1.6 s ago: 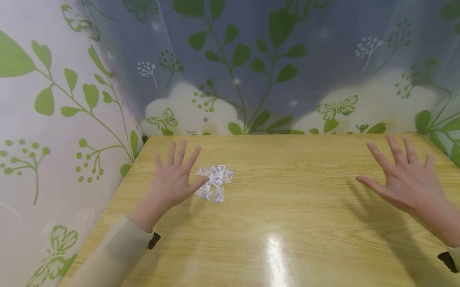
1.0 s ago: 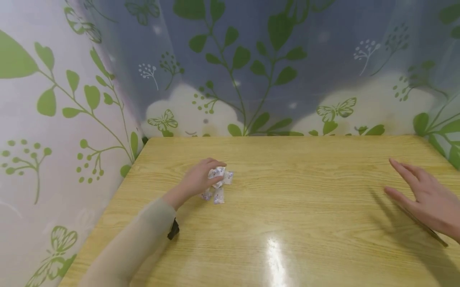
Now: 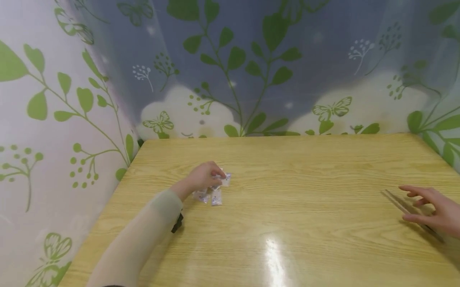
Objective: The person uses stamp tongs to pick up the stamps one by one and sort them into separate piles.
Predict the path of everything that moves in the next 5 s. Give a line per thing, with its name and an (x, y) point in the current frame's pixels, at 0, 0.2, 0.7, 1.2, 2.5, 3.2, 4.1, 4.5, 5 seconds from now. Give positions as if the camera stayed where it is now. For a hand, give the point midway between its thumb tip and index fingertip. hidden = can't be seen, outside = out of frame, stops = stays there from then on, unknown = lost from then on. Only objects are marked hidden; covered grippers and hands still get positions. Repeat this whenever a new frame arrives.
metal stamp tongs: (413, 215) (413, 215) (403, 205) (402, 197) (290, 158) (261, 156) (243, 170) stops
right hand: (392, 197) (391, 203) (392, 206) (392, 198) (283, 158) (259, 156) (245, 169) stops

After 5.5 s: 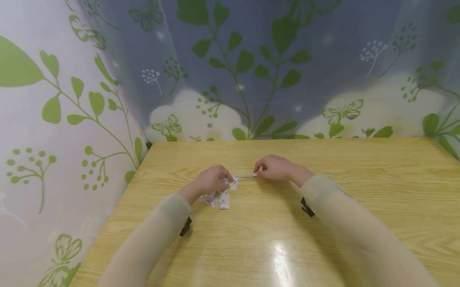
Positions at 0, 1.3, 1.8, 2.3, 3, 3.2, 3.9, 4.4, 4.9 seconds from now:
metal stamp tongs: (250, 175) (250, 173) (268, 187) (271, 192) (278, 202) (278, 205) (276, 201) (274, 208) (272, 205)
small white printed stamp packet: (234, 183) (236, 182) (252, 197) (255, 200) (258, 204) (259, 207) (259, 207) (255, 210) (255, 209)
left hand: (232, 183) (230, 179) (245, 194) (251, 202) stops
right hand: (254, 173) (252, 172) (268, 184) (271, 190) (279, 199) (279, 203) (276, 199) (274, 207) (272, 203)

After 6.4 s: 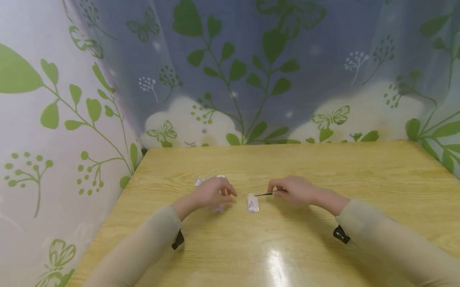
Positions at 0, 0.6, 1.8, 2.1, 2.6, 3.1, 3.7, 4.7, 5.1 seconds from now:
metal stamp tongs: (270, 193) (279, 169) (276, 161) (280, 160) (276, 165) (256, 183) (242, 197) stops
small white printed stamp packet: (253, 203) (263, 177) (262, 167) stops
left hand: (235, 196) (218, 203) stops
right hand: (269, 191) (279, 169) (275, 160) (279, 160) (274, 165) (257, 182) (243, 194) stops

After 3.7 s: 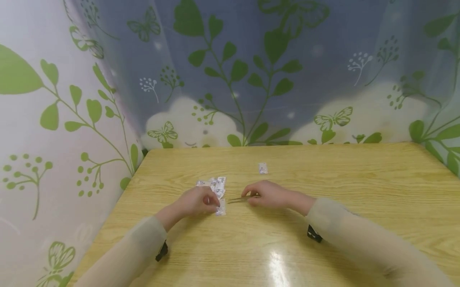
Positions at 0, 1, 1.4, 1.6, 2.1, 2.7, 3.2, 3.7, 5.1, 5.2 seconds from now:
metal stamp tongs: (243, 199) (239, 199) (240, 200) (240, 200) (253, 198) (279, 179) (294, 170) (289, 165) stops
small white printed stamp packet: (221, 209) (221, 208) (221, 209) (221, 209) (234, 208) (259, 188) (275, 178) (271, 174) stops
left hand: (219, 205) (219, 205) (219, 205) (219, 205) (218, 202) (202, 179) (201, 183) stops
right hand: (245, 196) (241, 197) (242, 197) (243, 198) (256, 196) (281, 178) (294, 169) (288, 165) stops

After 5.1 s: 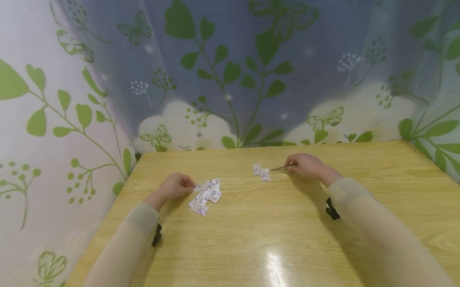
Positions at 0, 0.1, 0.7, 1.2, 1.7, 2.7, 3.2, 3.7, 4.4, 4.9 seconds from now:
metal stamp tongs: (284, 167) (284, 166) (266, 166) (246, 167) (230, 171) (220, 181) (218, 184) (217, 184) (236, 173) (265, 199)
small white printed stamp packet: (200, 187) (200, 187) (200, 188) (201, 187) (201, 187) (200, 188) (200, 188) (200, 188) (214, 175) (243, 206)
left hand: (196, 186) (196, 186) (196, 187) (196, 187) (196, 187) (196, 187) (196, 187) (196, 187) (201, 182) (231, 204)
right hand: (284, 167) (284, 166) (267, 164) (247, 166) (233, 170) (224, 180) (222, 182) (222, 181) (240, 171) (268, 196)

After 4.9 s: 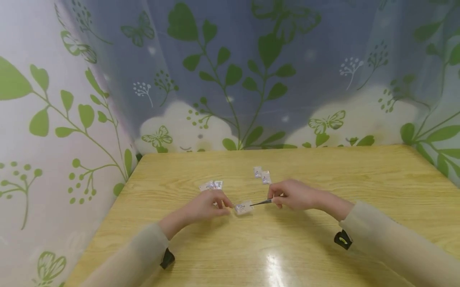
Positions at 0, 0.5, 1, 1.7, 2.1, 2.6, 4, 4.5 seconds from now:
metal stamp tongs: (266, 202) (267, 211) (265, 207) (263, 206) (263, 207) (263, 205) (298, 176) (290, 176)
small white printed stamp packet: (244, 208) (246, 214) (247, 217) (247, 216) (247, 215) (247, 216) (279, 183) (274, 184)
left hand: (231, 206) (240, 209) (241, 213) (243, 215) (243, 215) (243, 214) (202, 198) (202, 198)
right hand: (269, 198) (271, 206) (269, 204) (265, 203) (265, 205) (266, 203) (297, 175) (289, 175)

